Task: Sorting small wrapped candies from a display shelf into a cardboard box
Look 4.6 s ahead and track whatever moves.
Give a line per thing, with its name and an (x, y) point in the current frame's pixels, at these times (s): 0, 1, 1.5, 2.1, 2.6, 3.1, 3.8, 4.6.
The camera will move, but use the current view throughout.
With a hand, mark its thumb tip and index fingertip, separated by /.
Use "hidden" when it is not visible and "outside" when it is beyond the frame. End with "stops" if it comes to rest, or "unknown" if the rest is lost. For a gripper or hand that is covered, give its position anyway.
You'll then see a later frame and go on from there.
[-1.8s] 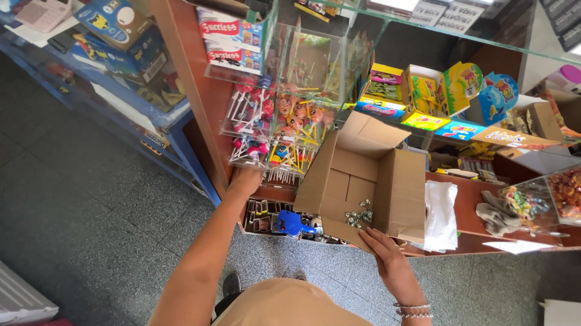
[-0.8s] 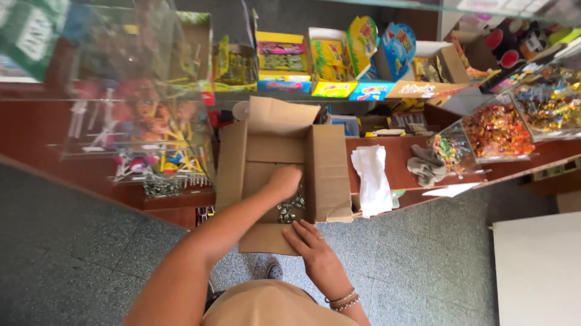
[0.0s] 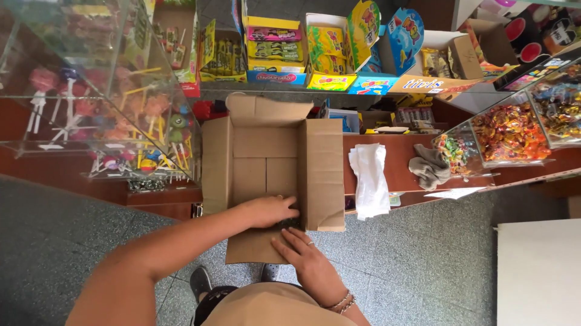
handful of green and silver wrapped candies: (290, 221) (293, 210) (289, 209) (294, 210) hidden hidden (291, 194) (179, 233)
left hand: (285, 219)/(291, 218) (290, 210)/(294, 208) (288, 212)/(292, 209) (294, 219)/(290, 219) (295, 217)/(291, 217) (297, 210)/(291, 210) (288, 195)/(291, 196) (188, 231)/(186, 218)
right hand: (300, 257)/(273, 240) (307, 253)/(274, 234) (304, 249)/(274, 233) (301, 250)/(274, 235) (302, 248)/(275, 234) (304, 246)/(277, 232) (301, 243)/(274, 228) (306, 243)/(281, 224)

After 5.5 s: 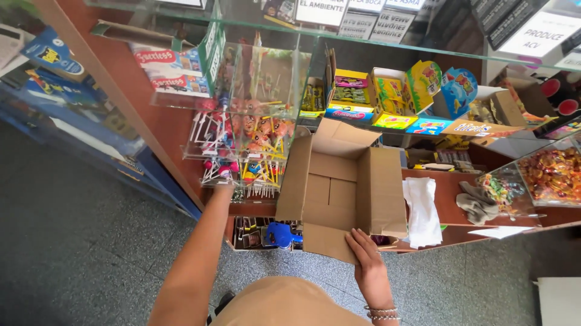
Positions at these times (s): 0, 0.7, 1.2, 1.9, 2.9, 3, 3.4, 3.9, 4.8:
open brown cardboard box: (338, 188) (338, 188) (341, 201) (345, 193) (333, 216) (353, 219) (387, 215) (449, 197) (495, 196)
white cloth: (422, 211) (422, 211) (422, 211) (422, 211) (419, 205) (429, 227) (453, 239) (490, 268) (397, 206)
grey crumpled rag: (478, 203) (478, 203) (478, 203) (478, 203) (478, 203) (478, 203) (478, 203) (500, 248) (341, 223)
left hand: (241, 179)/(240, 179) (233, 205)/(237, 190) (327, 266)/(318, 237) (319, 246)/(312, 247) (295, 269)/(280, 248) (308, 277)/(310, 275) (346, 261)/(340, 259) (420, 247)/(410, 243) (353, 221)/(359, 213)
right hand: (364, 257)/(348, 235) (368, 268)/(345, 246) (370, 283)/(361, 252) (363, 279)/(374, 247) (421, 223)/(426, 213) (429, 235)/(439, 230) (475, 249)/(473, 251) (531, 275)/(509, 235) (443, 217)/(425, 205)

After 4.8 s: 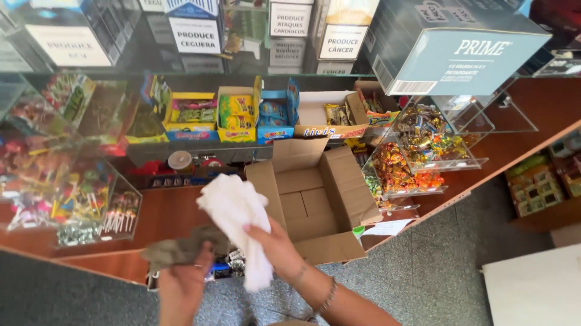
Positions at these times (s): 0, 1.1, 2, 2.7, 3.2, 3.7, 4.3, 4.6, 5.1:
open brown cardboard box: (307, 199) (315, 207) (339, 198) (340, 196) (335, 198) stops
white cloth: (239, 222) (225, 208) stops
grey crumpled rag: (184, 249) (156, 216) stops
handful of gold wrapped candies: hidden hidden hidden hidden hidden hidden hidden (403, 118) (423, 110)
left hand: (168, 246)/(184, 237) (296, 235)/(287, 212) (317, 214)/(307, 207) (312, 238)/(314, 227) (306, 243)/(310, 234) (322, 252)/(328, 241) (327, 256)/(336, 247) (335, 257)/(343, 249) (409, 228)/(418, 227)
right hand: (245, 229)/(243, 218) (335, 237)/(353, 215) (408, 226)/(402, 219) (409, 139)/(426, 111) (402, 131)/(425, 92) (407, 126)/(408, 104) (409, 131)/(409, 108) (401, 120)/(404, 104) (405, 104)/(413, 112)

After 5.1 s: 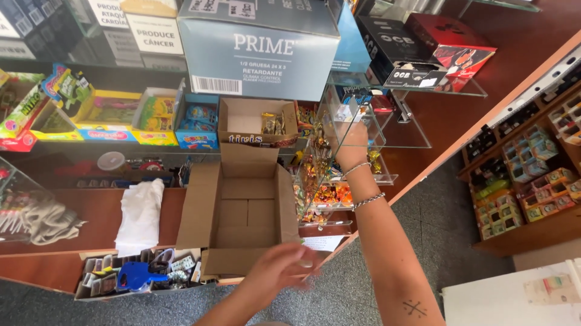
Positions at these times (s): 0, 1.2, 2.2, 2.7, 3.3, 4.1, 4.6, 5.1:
handful of gold wrapped candies: (343, 127) (346, 181) (362, 190) (359, 209) (251, 194) stops
left hand: (302, 249)/(316, 249) (328, 176)/(338, 183) (346, 179)/(339, 180) (351, 198)/(349, 197) (254, 190)/(256, 189) (271, 193)/(283, 186) (354, 167)/(364, 137) (359, 155)/(353, 124)
right hand: (324, 120)/(336, 129) (347, 166)/(346, 169) (366, 172)/(362, 175) (368, 200)/(365, 201) (253, 186)/(256, 183) (267, 208)/(266, 201) (323, 251)/(311, 250) (331, 263)/(321, 267)

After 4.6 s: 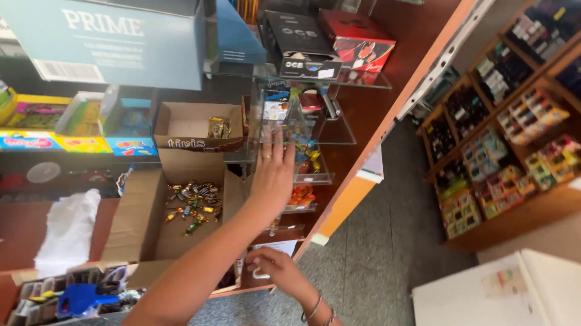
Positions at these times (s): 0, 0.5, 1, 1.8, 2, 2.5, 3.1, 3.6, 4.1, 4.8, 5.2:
handful of gold wrapped candies: hidden hidden (269, 135) (275, 138) (280, 150) (289, 171) (286, 197) (197, 206) (193, 211) hidden hidden
left hand: (283, 168)/(290, 137) (293, 157)/(286, 126) (283, 154)/(285, 130) (280, 142)/(285, 128) (289, 146)/(290, 135) (296, 176)/(294, 169) (286, 207)/(290, 191) (194, 204)/(192, 199) (188, 190)/(188, 185) (284, 170)/(290, 139) (296, 161)/(277, 137)
right hand: (258, 258)/(246, 258) (267, 271)/(257, 276) (251, 290)/(244, 295) (297, 187)/(273, 192) (302, 168)/(266, 174) (304, 164)/(273, 168) (291, 188)/(268, 184) (219, 206)/(201, 213) (277, 226)/(256, 228) (287, 236)/(272, 236) (296, 240)/(282, 241)

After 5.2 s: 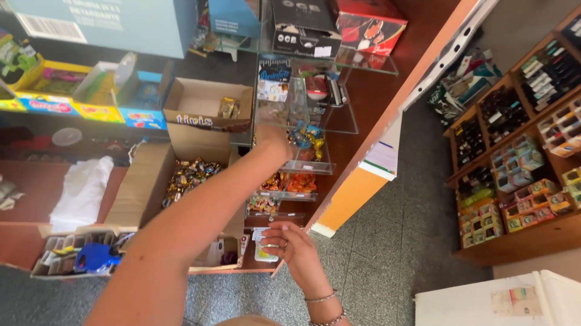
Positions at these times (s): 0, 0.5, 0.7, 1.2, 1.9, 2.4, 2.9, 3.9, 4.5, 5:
handful of gold wrapped candies: hidden (278, 129) (275, 126) (274, 121) (277, 121) (280, 117) (277, 146) (199, 193) hidden hidden
left hand: (295, 148)/(279, 122) (297, 149)/(290, 120) (293, 146)/(289, 120) (281, 138)/(287, 127) (283, 142)/(289, 132) (284, 106)/(280, 112) (288, 143)/(285, 147) (194, 184)/(195, 176) (205, 202)/(218, 196) (288, 149)/(290, 150)
right hand: (284, 227)/(269, 227) (276, 230)/(262, 231) (270, 232)/(255, 234) (264, 234)/(250, 238) (255, 235)/(241, 238) (300, 175)/(272, 174) (304, 153)/(271, 154) (219, 183)/(209, 188) (234, 216)/(227, 214) (266, 229)/(255, 235)

